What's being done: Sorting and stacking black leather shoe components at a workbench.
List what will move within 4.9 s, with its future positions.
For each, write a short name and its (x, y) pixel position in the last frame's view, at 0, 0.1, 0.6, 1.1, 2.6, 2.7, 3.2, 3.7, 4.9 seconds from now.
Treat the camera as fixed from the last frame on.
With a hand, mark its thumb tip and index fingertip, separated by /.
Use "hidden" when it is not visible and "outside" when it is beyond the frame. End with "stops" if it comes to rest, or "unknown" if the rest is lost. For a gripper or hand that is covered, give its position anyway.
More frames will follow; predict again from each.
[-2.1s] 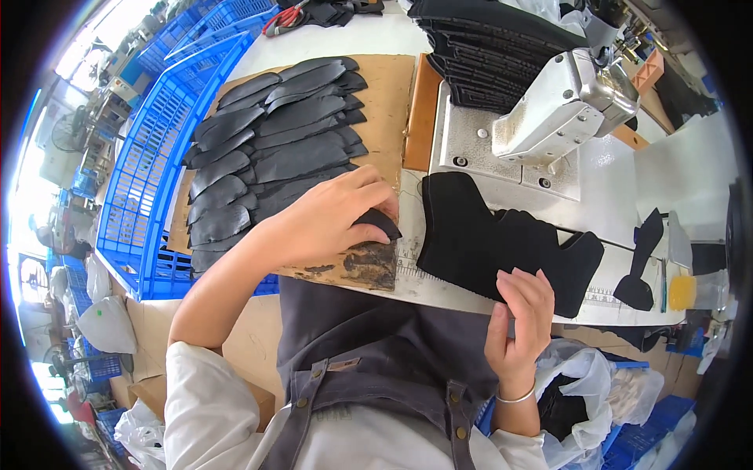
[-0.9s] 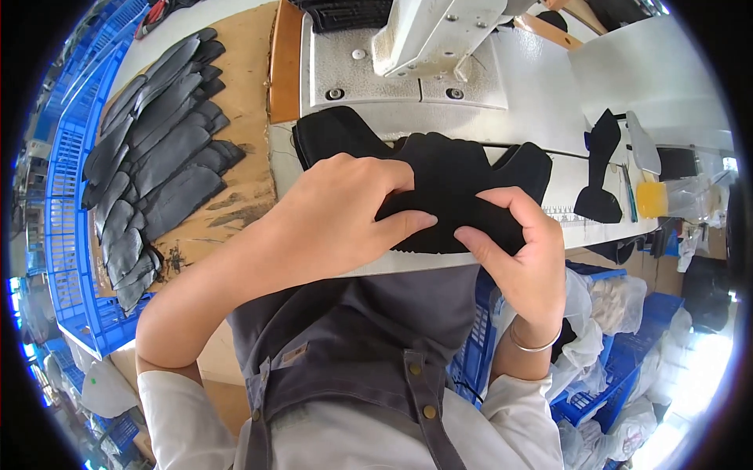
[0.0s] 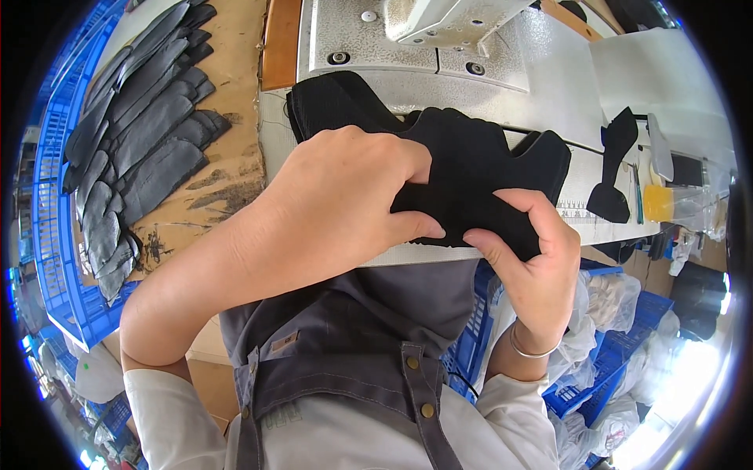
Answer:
small oblong black leather piece: (461, 214) (461, 213) (451, 211) (451, 209) (468, 211) (471, 215) (484, 218) hidden hidden
left hand: (427, 225)/(393, 183) (428, 225)/(395, 185) (401, 211)/(360, 190) (401, 211)/(363, 190) (415, 276)/(461, 179) (421, 277)/(473, 181) (434, 285)/(502, 214) (440, 282)/(514, 225) outside
right hand: (471, 236)/(496, 205) (471, 235)/(496, 203) (455, 233)/(492, 189) (458, 232)/(495, 189) (519, 215)/(532, 230) (522, 215)/(534, 230) (519, 224)/(538, 234) (520, 221)/(565, 204) (486, 203)/(489, 180)

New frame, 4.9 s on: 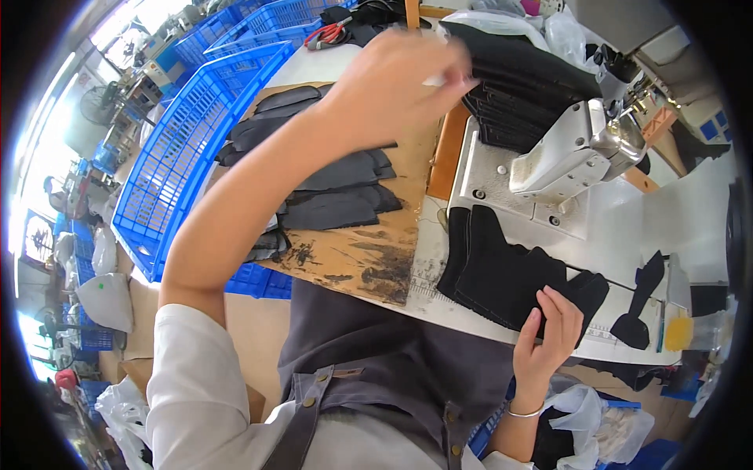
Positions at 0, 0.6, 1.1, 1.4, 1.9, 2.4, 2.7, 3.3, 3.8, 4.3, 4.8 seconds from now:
small oblong black leather piece: (332, 209) (332, 209) (355, 199) (344, 199) (282, 158) (249, 219) (239, 220) hidden hidden hidden hidden
small oblong black leather piece: hidden hidden hidden hidden (327, 200) (304, 223) (398, 260) (433, 307) (435, 311) (420, 331) (432, 310)
left hand: (458, 111)/(453, 85) (318, 192)/(317, 192) (340, 223)/(340, 220) (330, 197)/(324, 196) (271, 159)/(273, 161) (259, 210)/(257, 187) (261, 213)/(250, 200) (407, 328)/(422, 325) (434, 334)/(439, 321) (424, 322)/(429, 313) (427, 322)/(430, 316)
right hand: (536, 310)/(541, 294) (536, 313)/(541, 297) (391, 253)/(377, 212) (381, 241)/(370, 183) (379, 220)/(369, 169) (345, 232)/(333, 224) (436, 277)/(413, 256) (487, 330)/(478, 305) (452, 342)/(459, 318) (441, 338)/(452, 322) (441, 330)/(452, 329)

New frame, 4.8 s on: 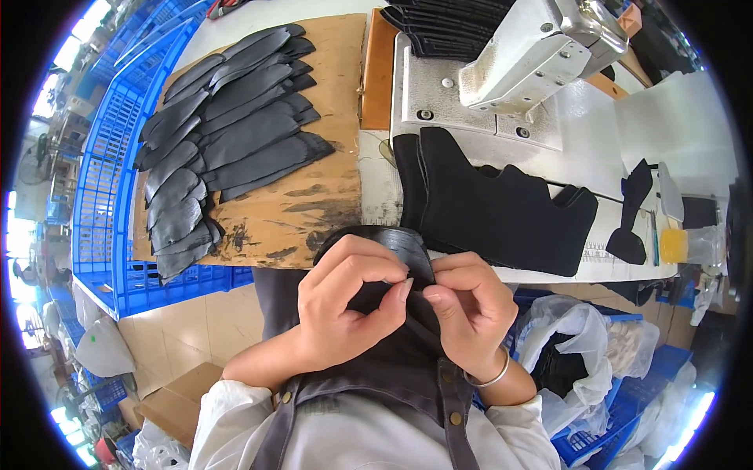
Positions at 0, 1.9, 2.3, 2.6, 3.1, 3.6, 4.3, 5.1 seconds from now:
small oblong black leather piece: (402, 264) (547, 252) (525, 247) (522, 245) (518, 246) (515, 243) (503, 243) (536, 249)
left hand: (399, 280)/(401, 274) (481, 186)/(472, 134) (512, 246)/(485, 216) (504, 252)/(485, 214) (500, 253)/(486, 213) (495, 248)/(482, 213) (476, 240)/(451, 216) (480, 305)/(522, 239)
right hand: (419, 287)/(432, 283) (548, 278)/(563, 277) (529, 267)/(538, 262) (526, 272)/(542, 263) (521, 272)/(542, 263) (515, 267)/(543, 260) (518, 267)/(551, 264) (527, 261)/(555, 265)

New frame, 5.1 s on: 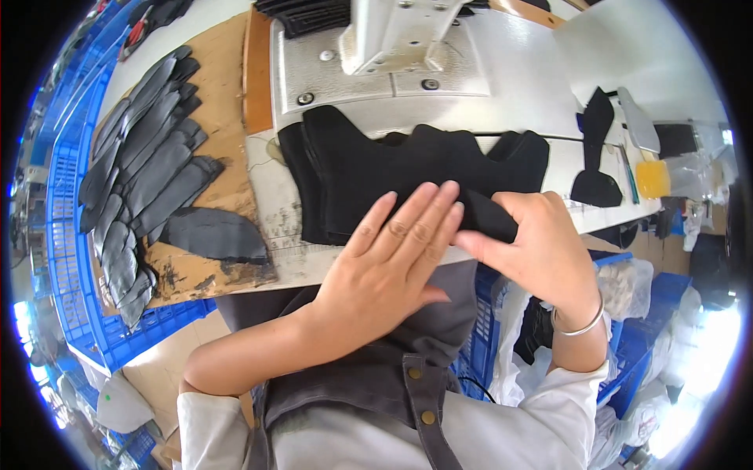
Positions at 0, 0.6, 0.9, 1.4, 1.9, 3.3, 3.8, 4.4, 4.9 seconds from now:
large notched black fabric panel: (412, 168) (412, 168) (412, 168) (439, 173) outside outside hidden hidden hidden
small oblong black leather piece: (214, 234) (214, 234) (214, 234) (214, 234) (214, 234) (294, 291) (286, 291) (339, 324) (355, 329)
left hand: (425, 290)/(452, 209) (422, 289)/(454, 222) (428, 286)/(457, 206) (345, 222)/(364, 146) unknown
right hand: (467, 232)/(505, 228) (499, 225)/(517, 235) (485, 240)/(493, 188) (526, 249)/(552, 197) (417, 245)/(423, 176) (329, 302)/(312, 283) (288, 307)/(287, 277) (340, 318)/(319, 301) (358, 334)/(359, 320)

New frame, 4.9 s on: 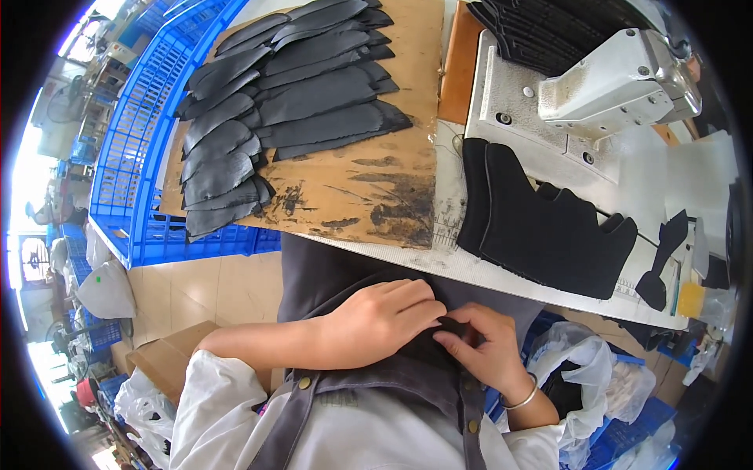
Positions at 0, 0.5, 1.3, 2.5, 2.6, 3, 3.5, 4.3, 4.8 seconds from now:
small oblong black leather piece: (441, 331) (553, 266) (566, 260) (562, 268) (562, 267) (563, 269) (564, 269) (553, 265) (553, 263)
left hand: (428, 330)/(441, 313) (540, 258)/(525, 240) (585, 288)/(556, 275) (546, 276)/(530, 236) (544, 276)/(528, 236) (547, 279)/(531, 240) (544, 278)/(528, 244) (525, 261)/(508, 239) (513, 264)/(513, 233)
right hand: (438, 337)/(445, 324) (570, 297)/(583, 298) (541, 329)/(599, 282) (571, 286)/(588, 270) (570, 287)/(587, 274) (570, 289)/(589, 276) (566, 291)/(590, 271) (559, 292)/(593, 264) (559, 291)/(593, 264)

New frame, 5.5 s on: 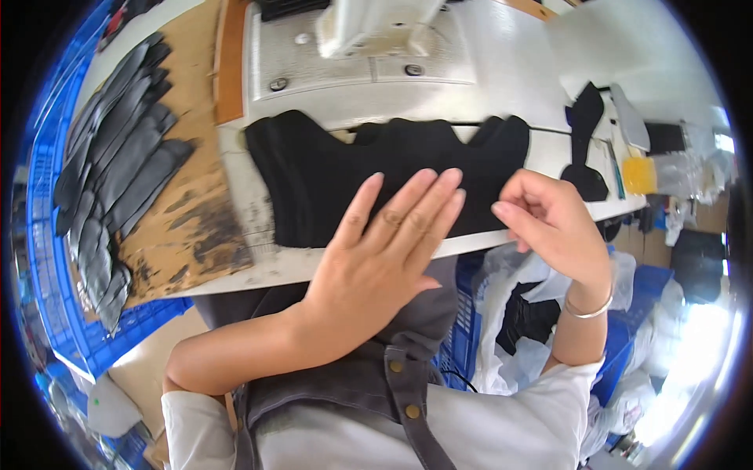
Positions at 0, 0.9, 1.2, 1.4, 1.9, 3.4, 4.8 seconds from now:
large notched black fabric panel: (394, 159) (394, 159) (394, 159) (410, 174) hidden outside hidden
small oblong black leather piece: hidden hidden hidden hidden hidden (105, 120) (443, 231)
left hand: (414, 288)/(448, 197) (409, 285)/(459, 212) (381, 282)/(365, 184) (397, 253)/(369, 166) unknown
right hand: (494, 209)/(509, 217) (481, 235)/(488, 189) (478, 229)/(478, 181) (487, 221)/(495, 182) (406, 254)/(407, 179) (409, 252)/(413, 183) (448, 227)/(414, 222)

